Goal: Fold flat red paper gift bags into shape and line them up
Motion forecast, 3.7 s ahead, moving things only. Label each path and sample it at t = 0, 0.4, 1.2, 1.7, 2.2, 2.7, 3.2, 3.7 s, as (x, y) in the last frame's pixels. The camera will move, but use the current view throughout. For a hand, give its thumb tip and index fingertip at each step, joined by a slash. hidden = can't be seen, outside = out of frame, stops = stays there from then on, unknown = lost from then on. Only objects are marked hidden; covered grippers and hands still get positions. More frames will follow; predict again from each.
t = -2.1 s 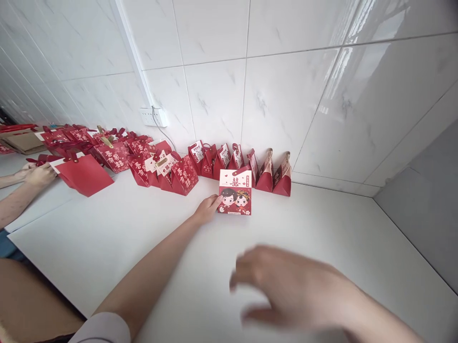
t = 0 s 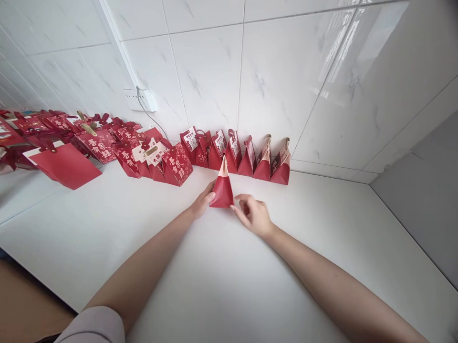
red gift bag with cartoon couple: (226, 191) (227, 194) (225, 188) (224, 190) (230, 189) (228, 190) (222, 180) (223, 184)
right hand: (233, 208)/(232, 197) (236, 201)/(241, 178) (239, 196)/(240, 195) (237, 201)/(233, 190) (246, 189)/(241, 202) (241, 196)/(239, 201) (241, 200)/(230, 190) (240, 201)/(227, 199)

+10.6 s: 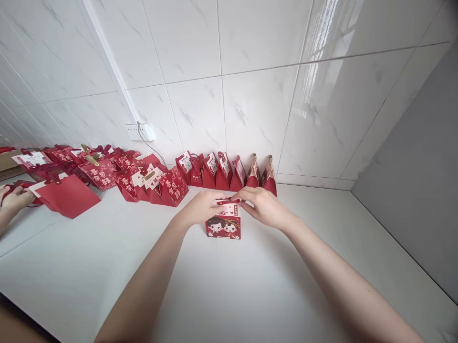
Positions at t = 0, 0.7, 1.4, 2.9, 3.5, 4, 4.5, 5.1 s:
red gift bag with cartoon couple: (224, 221) (226, 226) (225, 228) (231, 225) (232, 226) (230, 229) (230, 228) (234, 220)
right hand: (241, 203)/(233, 202) (242, 209)/(242, 206) (241, 210)/(249, 208) (240, 210)/(238, 215) (235, 207)/(234, 206) (236, 209)/(235, 210) (236, 209)/(236, 210) (238, 202)/(236, 194)

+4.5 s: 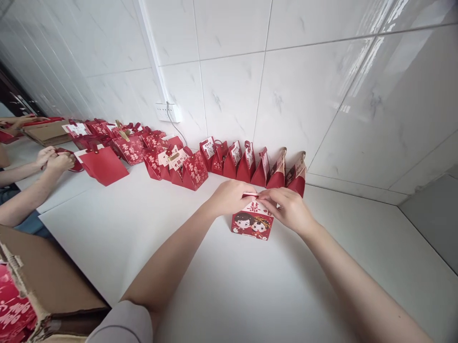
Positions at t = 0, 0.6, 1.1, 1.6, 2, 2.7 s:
red gift bag with cartoon couple: (252, 219) (257, 212) (249, 194) (249, 193) (248, 189) (244, 191)
left hand: (253, 196)/(254, 204) (252, 198)/(253, 196) (243, 203)/(241, 192) (239, 200)/(243, 196) (237, 196)/(241, 196) (236, 191)/(239, 201)
right hand: (262, 201)/(261, 202) (264, 194)/(262, 185) (257, 204)/(258, 188) (261, 200)/(255, 199) (260, 202)/(255, 195) (255, 208)/(255, 192)

